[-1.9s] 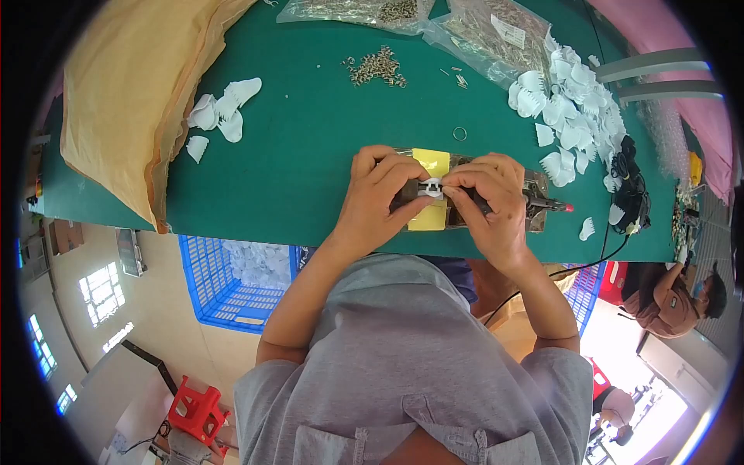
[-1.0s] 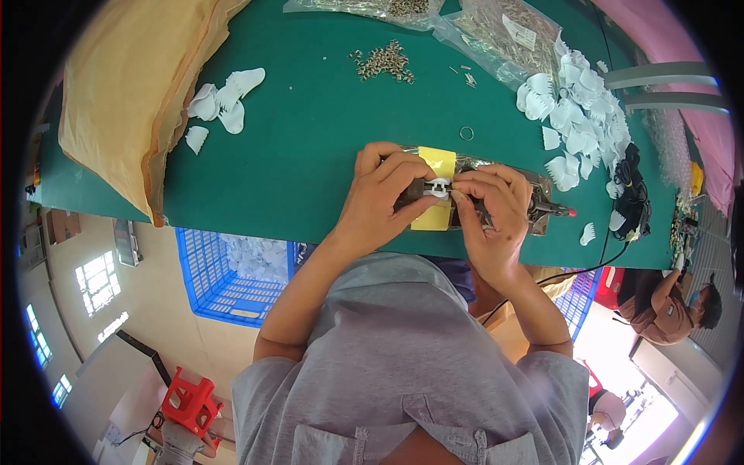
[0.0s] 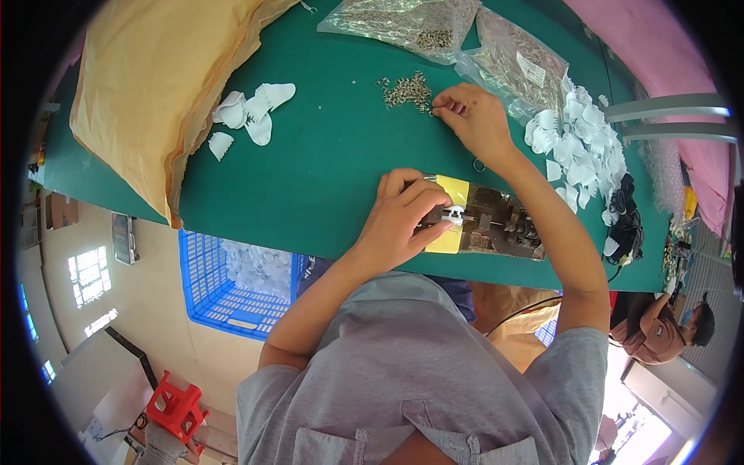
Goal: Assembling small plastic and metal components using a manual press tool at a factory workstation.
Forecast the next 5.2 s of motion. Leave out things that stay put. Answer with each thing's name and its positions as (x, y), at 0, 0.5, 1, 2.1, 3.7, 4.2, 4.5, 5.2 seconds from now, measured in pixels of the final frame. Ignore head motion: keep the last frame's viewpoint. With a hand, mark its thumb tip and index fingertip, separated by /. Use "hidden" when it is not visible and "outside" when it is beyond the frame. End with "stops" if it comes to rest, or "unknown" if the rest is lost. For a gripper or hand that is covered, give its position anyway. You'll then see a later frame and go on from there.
white plastic hair clip half: (259, 129) (259, 129) (259, 129) (259, 129) (405, 221) (449, 222) stops
white plastic hair clip half: (544, 141) (544, 141) (544, 141) (544, 141) (552, 146) (537, 156) (461, 194) (457, 210)
left hand: (447, 228)/(444, 205) (443, 225)/(444, 204) (441, 222)/(441, 204) (449, 222)/(443, 207) (388, 225)/(395, 212) (433, 226)/(447, 217) (434, 221)/(447, 186) (436, 227)/(446, 179)
right hand: (439, 109)/(436, 100) (473, 185)/(471, 182) (462, 214)/(462, 209) (572, 225)/(564, 226) (551, 156)/(550, 140) (526, 155)/(526, 142) (460, 195)/(456, 188) (466, 228)/(468, 222)

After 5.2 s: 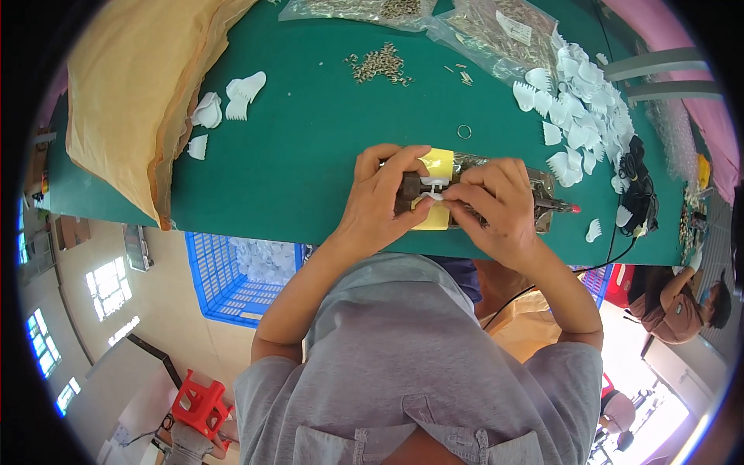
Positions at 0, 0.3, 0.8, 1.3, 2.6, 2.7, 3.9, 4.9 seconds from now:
left hand: (424, 203)/(427, 150) (425, 201)/(428, 178) (432, 201)/(443, 181) (431, 199)/(425, 163) (433, 196)/(421, 162) (433, 196)/(421, 162) (435, 199)/(423, 162) (435, 201)/(429, 177)
right hand: (454, 202)/(453, 194) (449, 199)/(449, 194) (477, 133)/(474, 125) (473, 96)/(470, 89) (452, 76)/(459, 73) (452, 78)/(460, 73) (426, 85)/(423, 78) (446, 187)/(446, 183)

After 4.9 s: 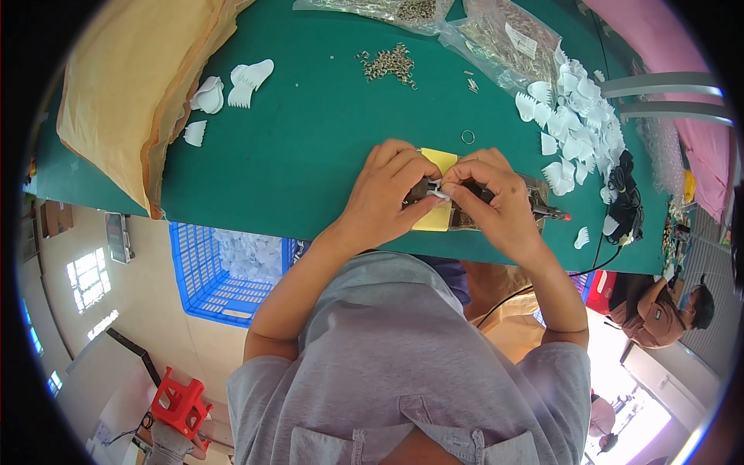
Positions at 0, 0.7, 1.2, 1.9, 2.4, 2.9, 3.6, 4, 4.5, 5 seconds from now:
white plastic hair clip half: (438, 194) (435, 192) (436, 193) (295, 269) hidden hidden hidden hidden hidden hidden
white plastic hair clip half: (437, 183) (437, 182) (438, 185) (294, 259) hidden hidden hidden hidden hidden hidden
white plastic hair clip half: (253, 72) (253, 72) (253, 72) (253, 72) (262, 68) (434, 220) (439, 198) (436, 198) (436, 196) (433, 193)
white plastic hair clip half: (524, 106) (524, 106) (524, 106) (524, 106) (524, 106) (530, 106) (455, 167) (456, 172) (437, 184) (437, 182)
left hand: (436, 203)/(432, 179) (434, 200)/(433, 182) (443, 202)/(429, 183) (319, 277)/(312, 243) (264, 77)/(270, 56) (415, 214)/(427, 206) (427, 202)/(439, 175) (425, 204)/(433, 176) (424, 204)/(420, 161) (424, 200)/(427, 159)
right hand: (449, 190)/(449, 186) (473, 176)/(476, 163) (594, 205)/(580, 207) (595, 204)/(582, 205) (584, 196)/(572, 196) (529, 117)/(520, 92) (456, 180)/(452, 172) (458, 163)/(453, 157) (445, 190)/(446, 182) (447, 200)/(453, 193)

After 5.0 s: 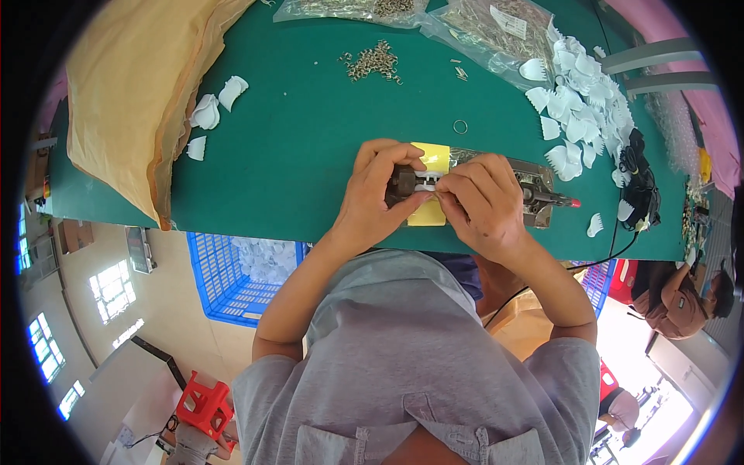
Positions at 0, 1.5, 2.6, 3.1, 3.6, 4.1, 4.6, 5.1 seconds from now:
left hand: (421, 195)/(418, 154) (428, 195)/(421, 150) (427, 194)/(421, 152) (430, 199)/(425, 173) (431, 201)/(425, 174) (429, 199)/(424, 172) (436, 194)/(428, 174) (432, 191)/(422, 175)
right hand: (443, 193)/(446, 186) (409, 84)/(409, 80) (421, 79)/(411, 74) (446, 173)/(440, 167) (444, 183)/(442, 178) (441, 182)/(440, 171) (433, 183)/(439, 168) (482, 98)/(480, 93)

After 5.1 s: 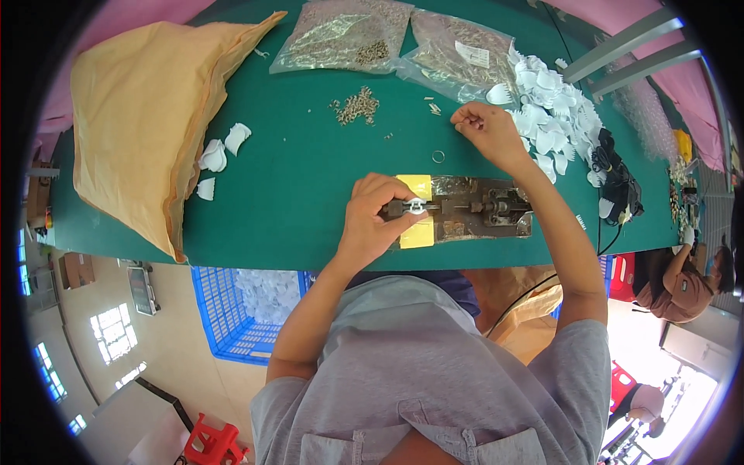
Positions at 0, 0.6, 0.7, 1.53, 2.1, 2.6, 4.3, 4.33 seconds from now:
white plastic hair clip half: (206, 188) (206, 188) (206, 188) (206, 188) (206, 188) (206, 188) (418, 214) (417, 215)
white plastic hair clip half: (504, 120) (504, 120) (504, 120) (504, 120) (504, 120) (504, 120) (414, 199) (410, 199)
thin metal pin: hidden (442, 135) (441, 151) hidden hidden hidden hidden hidden
left hand: (419, 216)/(409, 203) (421, 217)/(411, 204) (420, 216)/(410, 203) (421, 216)/(412, 203) (417, 216)/(409, 204) (254, 262)/(244, 239) (407, 218)/(398, 180) (407, 217)/(395, 174)
right hand: (457, 128)/(454, 123) (447, 140)/(447, 137) (448, 159)/(441, 152) (561, 197)/(557, 188) (599, 167)/(577, 170) (583, 179)/(575, 182) (421, 205)/(409, 187) (419, 208)/(407, 189)

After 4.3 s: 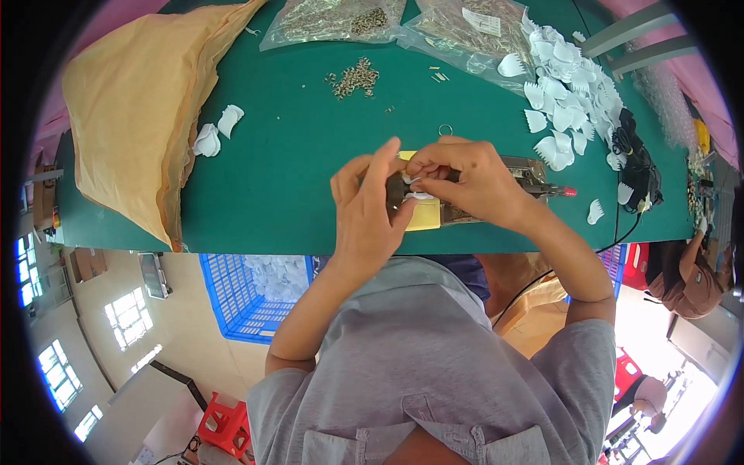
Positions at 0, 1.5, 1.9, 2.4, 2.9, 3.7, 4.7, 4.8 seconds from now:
left hand: (410, 197)/(395, 151) (419, 203)/(416, 180) stops
right hand: (423, 188)/(410, 167) (439, 152)/(434, 146) (432, 188)/(428, 180) (429, 187)/(429, 185) (434, 181)/(439, 178) (450, 78)/(455, 79) (444, 191)/(443, 184) (445, 191)/(443, 184)

